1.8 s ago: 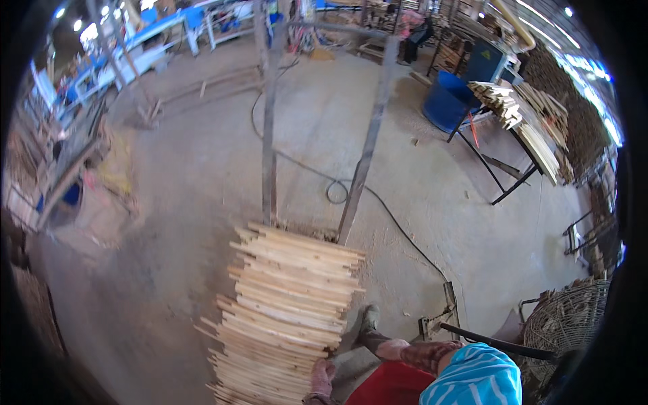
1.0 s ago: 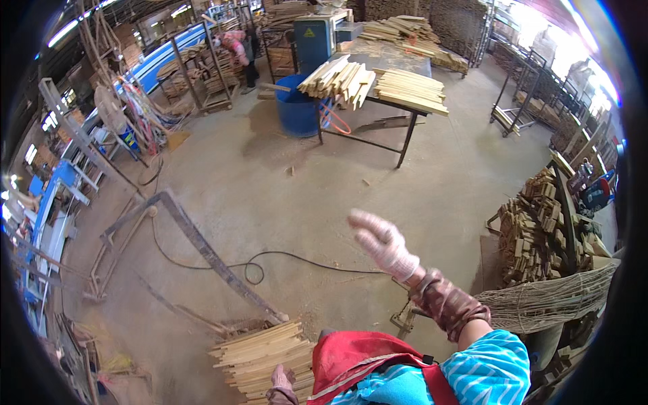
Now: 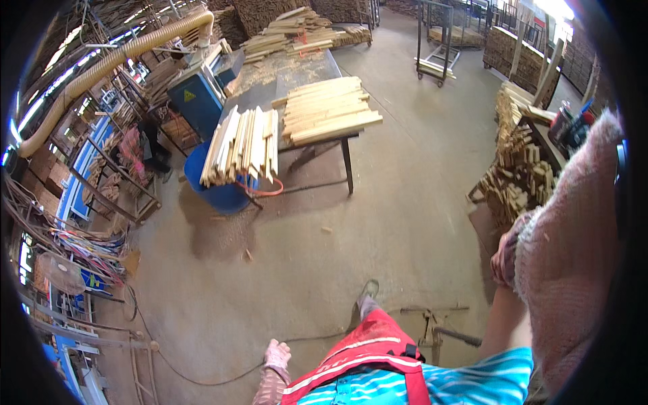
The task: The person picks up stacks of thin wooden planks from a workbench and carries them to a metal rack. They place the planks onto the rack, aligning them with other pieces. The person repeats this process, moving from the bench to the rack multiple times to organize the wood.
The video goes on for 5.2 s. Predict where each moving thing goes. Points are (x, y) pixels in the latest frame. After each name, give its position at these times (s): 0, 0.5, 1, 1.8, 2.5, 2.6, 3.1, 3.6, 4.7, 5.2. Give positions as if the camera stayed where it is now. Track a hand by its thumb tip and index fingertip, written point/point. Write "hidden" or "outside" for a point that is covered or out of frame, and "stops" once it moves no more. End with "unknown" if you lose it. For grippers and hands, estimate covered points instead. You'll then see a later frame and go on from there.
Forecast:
wide bundle of thin wooden planks: (330, 118) (330, 118) (330, 118) (327, 124) (323, 127) (324, 129) (333, 134) (327, 123) (273, 268) (286, 385)
left hand: (273, 339)/(278, 341) (316, 243)/(318, 248) (337, 166)/(327, 175) (337, 155)/(329, 172) (335, 153)/(334, 163) (335, 152)/(334, 162) (336, 153)/(338, 164) (337, 141)/(334, 153) (326, 279)/(319, 303) (341, 374)/(345, 383)

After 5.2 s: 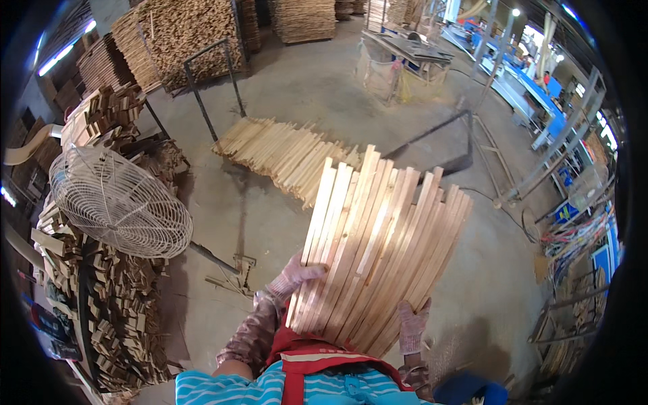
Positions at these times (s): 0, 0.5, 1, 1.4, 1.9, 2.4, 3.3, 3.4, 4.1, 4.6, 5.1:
wide bundle of thin wooden planks: (373, 253) (317, 169) (304, 146) (331, 157) (340, 176) (339, 177) (339, 177) (339, 175) (338, 174) (317, 156) (283, 142)
left hand: (323, 271)/(320, 256) (281, 189)/(281, 189) (267, 158)/(266, 162) (302, 159)/(300, 163) (322, 181)/(313, 175) (321, 179)/(311, 174) (327, 180)/(317, 177) (328, 179)/(318, 176) (325, 175)/(317, 172) (300, 157)/(291, 157) (272, 146)/(267, 144)
right hand: (402, 305)/(422, 294) (347, 197)/(362, 195) (321, 163)/(336, 173) (342, 172)/(351, 184) (356, 193)/(358, 202) (354, 198)/(356, 206) (354, 197)/(359, 201) (355, 192)/(361, 196) (353, 195)/(358, 199) (334, 175)/(340, 181) (303, 154)/(309, 158)

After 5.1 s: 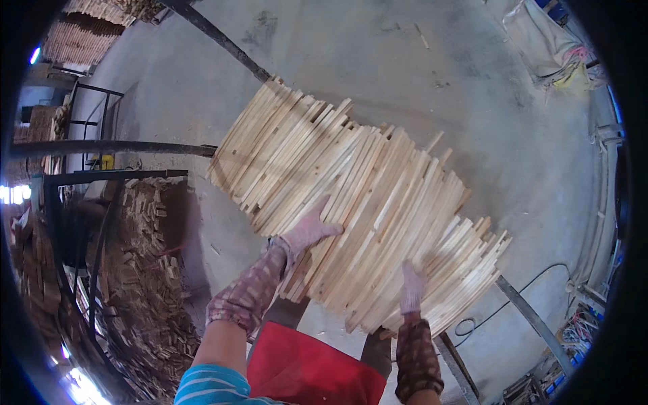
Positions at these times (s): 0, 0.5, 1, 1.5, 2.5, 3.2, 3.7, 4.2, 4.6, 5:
wide bundle of thin wooden planks: (370, 228) (347, 196) (357, 201) (356, 201) (359, 192) (361, 195) (371, 175) (371, 175) (369, 175) (364, 179)
single thin wooden plank: hidden hidden hidden hidden (320, 176) (308, 173) (333, 185) (421, 236) (407, 233) hidden
left hand: (342, 231)/(326, 196) (323, 196)/(314, 179) (273, 155)/(267, 148) (264, 152)/(260, 149) (314, 194)/(306, 179) (291, 184)/(291, 178) (326, 206)/(325, 187) (300, 192)/(294, 172) (321, 200)/(308, 182) (328, 203)/(314, 183)
right hand: (409, 261)/(416, 255) (394, 231)/(404, 244) (392, 235)/(397, 241) (390, 234)/(400, 246) (388, 231)/(401, 244) (383, 233)/(399, 238) (314, 222)/(331, 211) (401, 252)/(417, 255) (394, 242)/(402, 241) (395, 239)/(399, 238)

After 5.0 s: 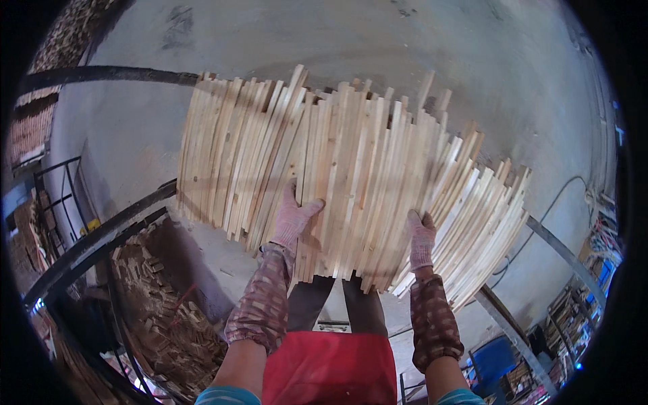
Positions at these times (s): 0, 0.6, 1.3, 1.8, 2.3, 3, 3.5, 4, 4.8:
wide bundle of thin wooden planks: (359, 190) (346, 202) (232, 156) (199, 147) (209, 151) (227, 154) (246, 152) (248, 156) (239, 158)
left hand: (321, 203)/(297, 181) (301, 213)/(276, 184) (183, 150)/(180, 138) (219, 159)/(203, 139) (240, 162)/(226, 140) (246, 162)/(230, 143) (243, 162)/(224, 147) (218, 153)/(195, 143) (198, 148)/(187, 142)
right hand: (411, 213)/(414, 208) (401, 226)/(405, 219) (251, 176)/(276, 185) (239, 153)/(285, 134) (240, 154)/(283, 129) (318, 169)/(373, 141) (330, 176)/(372, 149) (330, 173)/(371, 150) (311, 175)/(325, 147)

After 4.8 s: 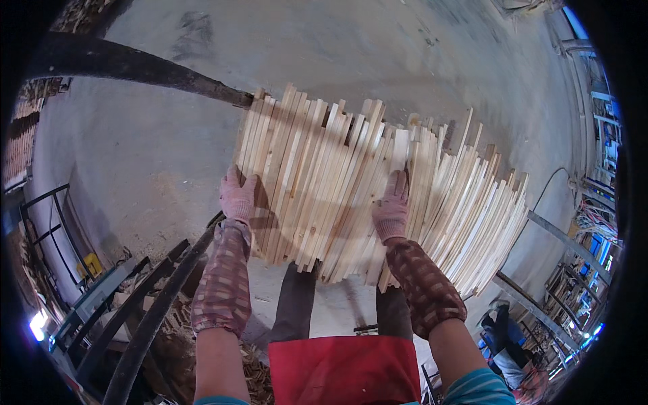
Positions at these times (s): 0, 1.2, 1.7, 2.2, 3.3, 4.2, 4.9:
small handful of wooden planks: hidden (412, 200) (413, 206) (350, 192) (247, 166) (242, 164) hidden
left hand: (251, 177)/(234, 169) (239, 167)/(235, 159) (238, 161)/(224, 157) (343, 211)/(328, 195) (258, 177)/(229, 146) (239, 195)/(196, 186) (276, 202)/(249, 185)
right hand: (380, 200)/(394, 175) (347, 205)/(362, 189) (394, 219)/(432, 208) (339, 216)/(355, 203) (292, 255)/(296, 237) (332, 269)/(333, 260) (355, 269)/(359, 262)

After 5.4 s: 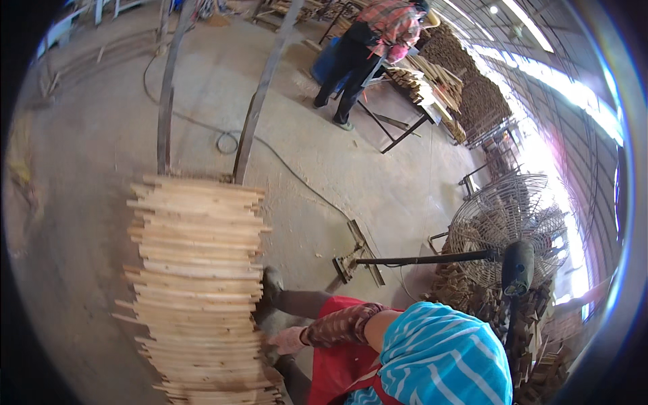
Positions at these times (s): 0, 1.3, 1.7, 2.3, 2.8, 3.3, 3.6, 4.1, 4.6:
narrow bundle of thin wooden planks: hidden (438, 103) (438, 103) (438, 103) (438, 103) (432, 101) (433, 103) (436, 105) (452, 115)
left hand: (248, 367)/(244, 370) (273, 140)/(271, 139) (380, 101)/(375, 101) (428, 119)/(422, 120) (435, 117)/(426, 116) (424, 114)/(414, 109) (426, 114)/(415, 112) (427, 116)/(417, 112) (442, 123)/(433, 117)
right hand: (280, 350)/(271, 343) (366, 195)/(364, 202) (392, 218)/(390, 226) (429, 149)/(424, 154) (444, 128)/(441, 132) (432, 108)/(433, 108) (435, 111)/(433, 113) (438, 115)/(433, 115) (453, 127)/(449, 128)

